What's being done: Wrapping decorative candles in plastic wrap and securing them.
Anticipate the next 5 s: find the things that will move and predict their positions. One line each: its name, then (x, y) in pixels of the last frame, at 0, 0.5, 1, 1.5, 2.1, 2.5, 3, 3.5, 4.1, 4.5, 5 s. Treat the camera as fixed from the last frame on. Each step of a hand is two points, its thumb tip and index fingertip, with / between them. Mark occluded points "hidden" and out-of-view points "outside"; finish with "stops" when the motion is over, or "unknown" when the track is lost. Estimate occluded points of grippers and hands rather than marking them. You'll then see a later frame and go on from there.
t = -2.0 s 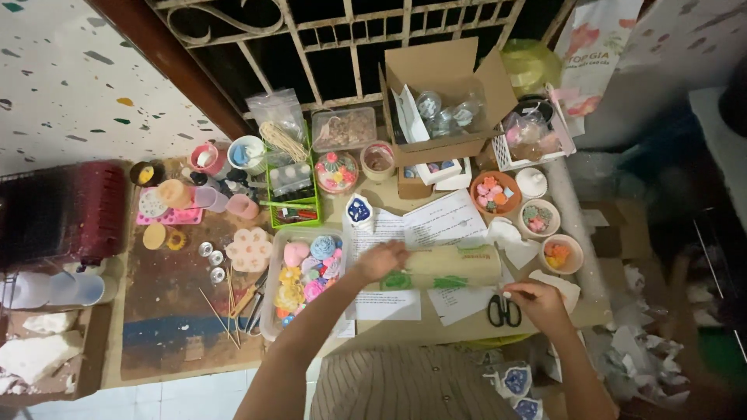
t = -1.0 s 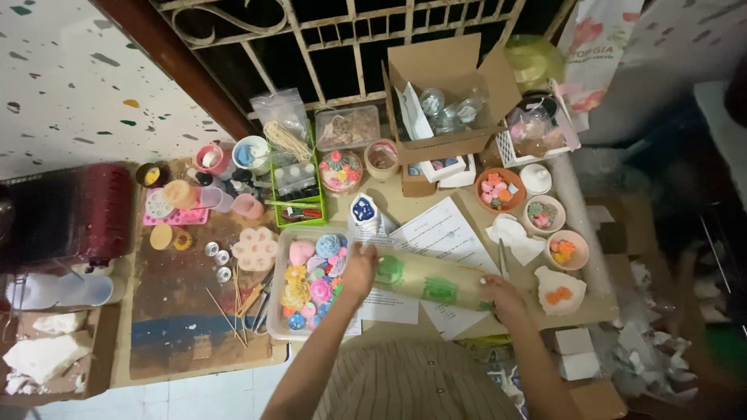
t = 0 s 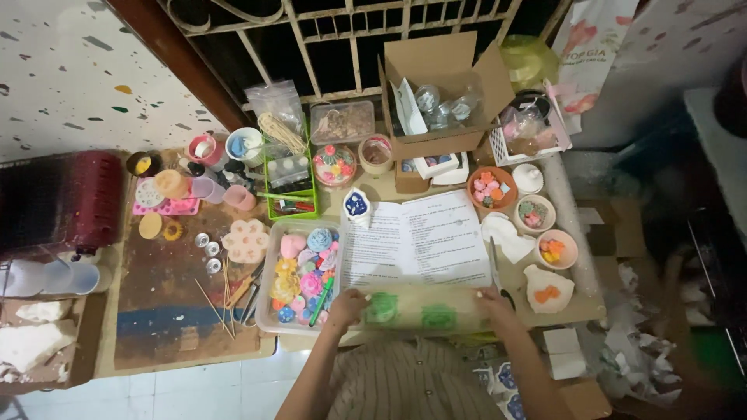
roll of plastic wrap with green print: (423, 310) (429, 314) (346, 319) (296, 330) (295, 328) (296, 325) (298, 324) (296, 323) (322, 317) (423, 295) (414, 304)
left hand: (369, 299)/(365, 302) (368, 301)/(364, 308) (279, 330)/(278, 334) (225, 332)/(232, 333) (227, 327)/(232, 334) (228, 326)/(233, 333) (228, 325)/(231, 334) (226, 323)/(230, 332) (250, 314)/(252, 319) (362, 288)/(361, 290) (355, 291)/(345, 299)
right hand: (476, 297)/(470, 292) (481, 298)/(478, 293) (401, 294)/(393, 289) (380, 296)/(388, 283) (398, 305)/(432, 278) (422, 298)/(433, 289) (410, 254)/(414, 241) (398, 223)/(397, 202) (389, 291)/(376, 296) (488, 270)/(473, 273) (465, 270)/(481, 270)

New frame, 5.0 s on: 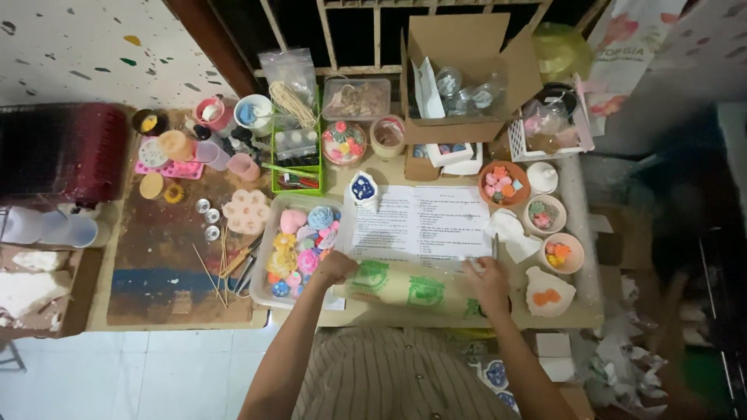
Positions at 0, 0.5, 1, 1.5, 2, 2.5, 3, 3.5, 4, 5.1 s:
roll of plastic wrap with green print: (413, 287) (412, 285) (416, 279) (415, 273) (411, 268) (411, 263) (415, 253) (409, 253) (408, 252) (411, 258)
white seashell candle with blue wax: (363, 189) (363, 189) (363, 189) (363, 189) (363, 189) (363, 189) (363, 189) (367, 181) (394, 196) (383, 236)
left hand: (355, 268)/(344, 275) (363, 258)/(361, 255) (362, 260)/(359, 258) (358, 265)/(355, 260) (366, 257)/(363, 249) (374, 254)/(370, 250) (378, 249)/(378, 244) (380, 249)/(376, 245) (376, 248)/(372, 246) (375, 202)/(380, 200)
right hand: (469, 259)/(485, 260) (445, 274)/(459, 286) (476, 275)/(472, 273) (475, 279)/(479, 274) (469, 244)/(462, 235) (446, 217)/(453, 218) (444, 194)/(451, 200) (360, 200)/(371, 172) (401, 201)/(391, 196) (395, 230)/(378, 215)

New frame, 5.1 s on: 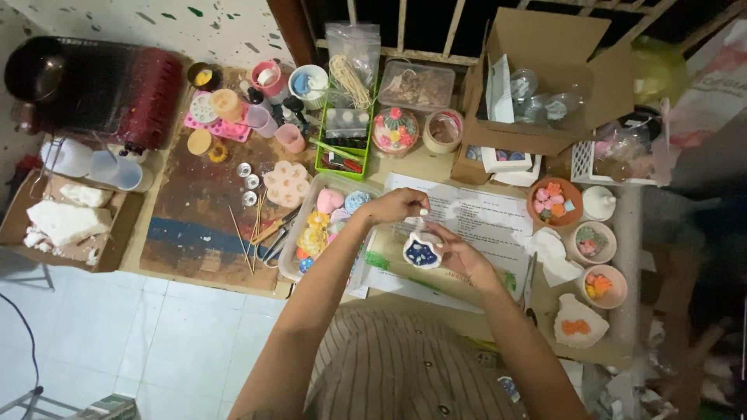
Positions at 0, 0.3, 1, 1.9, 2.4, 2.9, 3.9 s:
white seashell candle with blue wax: (423, 251) (428, 253) (429, 248) (428, 248) (424, 264) (424, 260) (435, 275)
left hand: (421, 213)/(426, 211) (434, 223)/(436, 222) (428, 233)/(436, 230) (414, 235)/(422, 232) (423, 243)/(423, 252) (419, 244)/(426, 240) (429, 265)/(450, 250)
right hand: (438, 248)/(420, 226) (445, 252)/(442, 216) (449, 240)/(431, 227) (446, 241)/(430, 240) (465, 256)/(453, 240) (467, 277)/(458, 271) (461, 260)/(455, 255)

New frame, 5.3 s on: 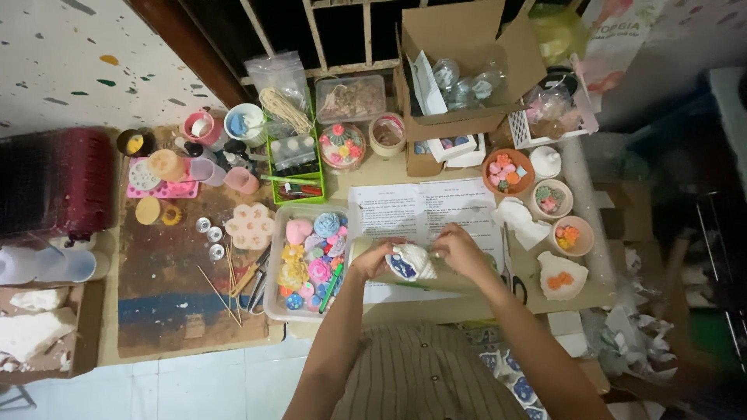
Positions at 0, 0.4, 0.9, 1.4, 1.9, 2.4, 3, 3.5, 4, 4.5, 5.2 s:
left hand: (397, 250)/(410, 242) (406, 253)/(419, 241) (406, 250)/(412, 246) (410, 253)/(424, 248) (411, 249)/(423, 245) (412, 249)/(425, 244) (412, 251)/(430, 246) (412, 259)/(426, 249) (410, 257)/(422, 248) stops
right hand: (436, 254)/(436, 252) (432, 260)/(434, 252) (434, 260)/(437, 247) (432, 259)/(434, 254) (426, 243)/(424, 240) (439, 240)/(442, 233) (447, 257)/(449, 254) (438, 231)/(441, 230) (421, 244)/(419, 245) (426, 242)/(415, 235) (423, 247)/(417, 244)

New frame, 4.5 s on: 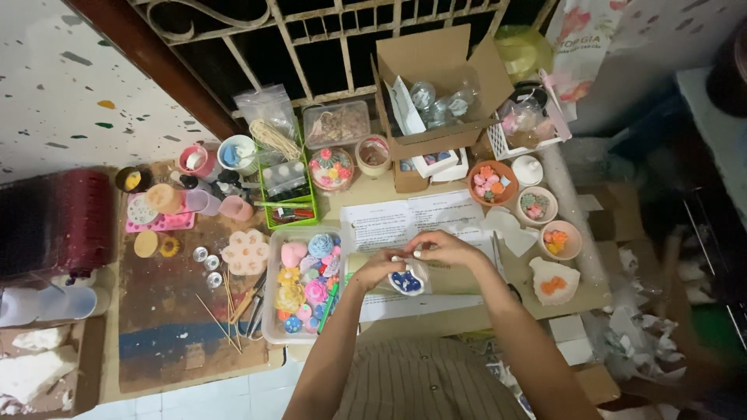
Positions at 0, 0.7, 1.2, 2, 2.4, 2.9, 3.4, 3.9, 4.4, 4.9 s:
white seashell candle with blue wax: (409, 279) (409, 280) (408, 278) (406, 273) (408, 273) (399, 266) (402, 257) (402, 256) (397, 248) (392, 248)
black-handled scissors: (503, 280) (503, 280) (503, 280) (503, 280) (503, 280) (501, 281) (531, 311) (498, 280) (492, 280) (464, 279)
left hand: (405, 267)/(410, 259) (402, 268)/(412, 259) (403, 268)/(414, 258) (395, 264)/(409, 253) (400, 264)/(417, 250) (395, 246)/(397, 250) (400, 235)/(406, 250) (397, 233)/(403, 243) (388, 224)/(399, 237) (380, 225)/(394, 235)
right hand: (418, 256)/(407, 250) (415, 261)/(410, 258) (417, 263)/(412, 258) (417, 255)/(415, 250) (418, 257)/(413, 250) (501, 292)/(510, 287) (532, 318)/(532, 305) (517, 297)/(517, 273) (507, 295)/(512, 270) (484, 296)/(486, 269)

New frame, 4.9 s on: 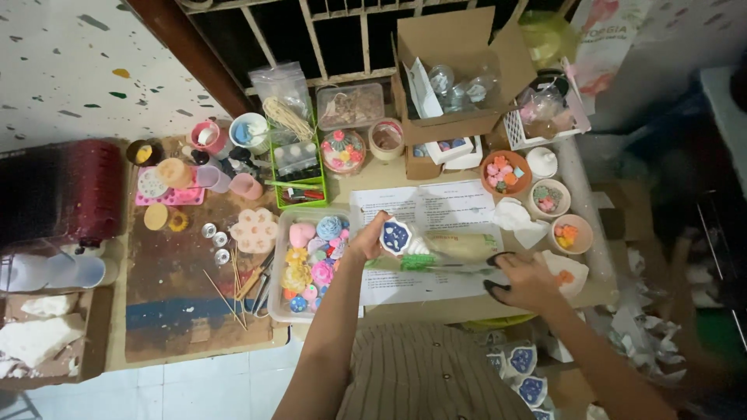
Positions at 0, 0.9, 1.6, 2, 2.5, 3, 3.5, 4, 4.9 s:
white seashell candle with blue wax: (400, 238) (396, 208) (398, 203) (414, 203) (419, 229) (402, 237) (390, 235) (384, 271) (388, 291)
black-handled scissors: (479, 271) (409, 284) (508, 279) (523, 300) stops
left hand: (389, 215)/(402, 225) (379, 188)/(396, 195) (369, 195)/(398, 189) (377, 205)/(407, 188) (397, 242)/(408, 221) (374, 218)/(406, 211) (369, 242)/(397, 213) (345, 276)/(392, 244) (357, 314)/(408, 264)
right hand: (491, 290)/(495, 263) (429, 288)/(433, 271) (499, 270)/(506, 274) (456, 214)/(433, 205) (448, 234)/(437, 222) (492, 185)/(480, 177) (414, 254)/(422, 245) (442, 253)/(445, 246) (417, 275)/(434, 254)

